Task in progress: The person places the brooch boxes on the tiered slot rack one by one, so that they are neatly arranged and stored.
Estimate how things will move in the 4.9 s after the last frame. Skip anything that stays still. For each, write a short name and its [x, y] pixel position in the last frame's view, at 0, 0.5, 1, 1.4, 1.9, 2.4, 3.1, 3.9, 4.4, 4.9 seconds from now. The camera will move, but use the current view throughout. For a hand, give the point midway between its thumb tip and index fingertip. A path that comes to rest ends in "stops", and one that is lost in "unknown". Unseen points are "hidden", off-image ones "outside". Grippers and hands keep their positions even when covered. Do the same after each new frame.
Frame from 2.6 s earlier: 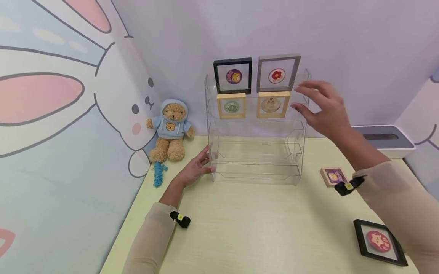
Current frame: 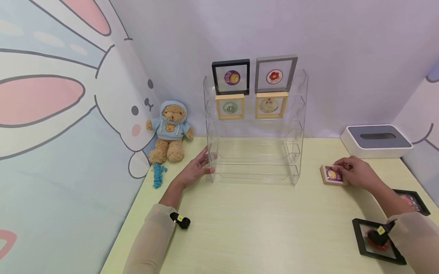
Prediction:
small pale pink brooch box with purple brooch: [333, 175] [334, 172] [334, 170] [334, 162] [335, 148] [324, 134] [274, 129] [239, 131] [232, 132] [233, 132]
right hand: [342, 169] [342, 165] [342, 163] [345, 157] [349, 142] [338, 128] [281, 123] [240, 125] [233, 127] [246, 126]

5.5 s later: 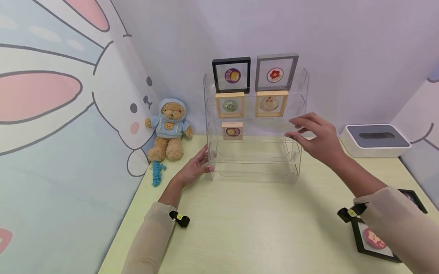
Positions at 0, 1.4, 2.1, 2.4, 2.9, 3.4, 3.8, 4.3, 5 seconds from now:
small black brooch box: [409, 201] [409, 201] [403, 201] [398, 199] [389, 190] [377, 177] [358, 161] [329, 145] [281, 126]

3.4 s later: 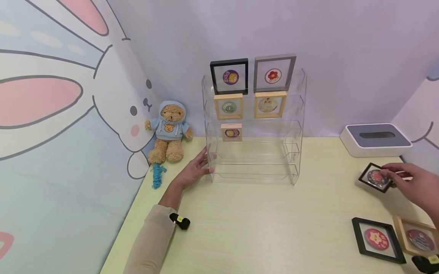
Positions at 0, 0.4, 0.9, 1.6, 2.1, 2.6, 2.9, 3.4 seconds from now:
small black brooch box: [377, 177] [357, 161] [327, 145] [279, 127] [269, 127] [267, 131] stops
right hand: [391, 172] [371, 155] [339, 140] [287, 123] [278, 122] [275, 126] [274, 127] [300, 133]

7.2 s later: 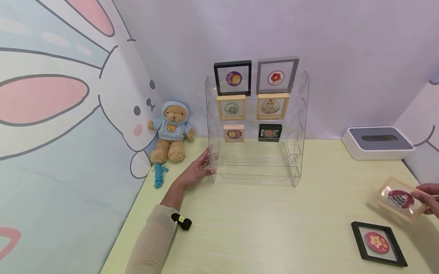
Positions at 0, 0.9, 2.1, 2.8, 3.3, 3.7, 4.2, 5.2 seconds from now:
wooden brooch box with red striped brooch: hidden [332, 160] [249, 146] [236, 153] stops

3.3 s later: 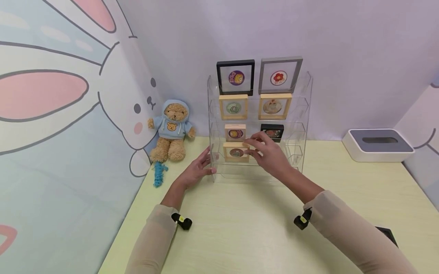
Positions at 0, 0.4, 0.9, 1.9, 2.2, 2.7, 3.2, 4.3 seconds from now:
large black brooch box with pink brooch: [386, 237] [386, 237] [386, 237] [386, 237] [386, 237] [383, 247] [385, 241] [371, 207]
right hand: [246, 148] [265, 151] [320, 166] [380, 217] [384, 229] [384, 234] [388, 228] [384, 200]

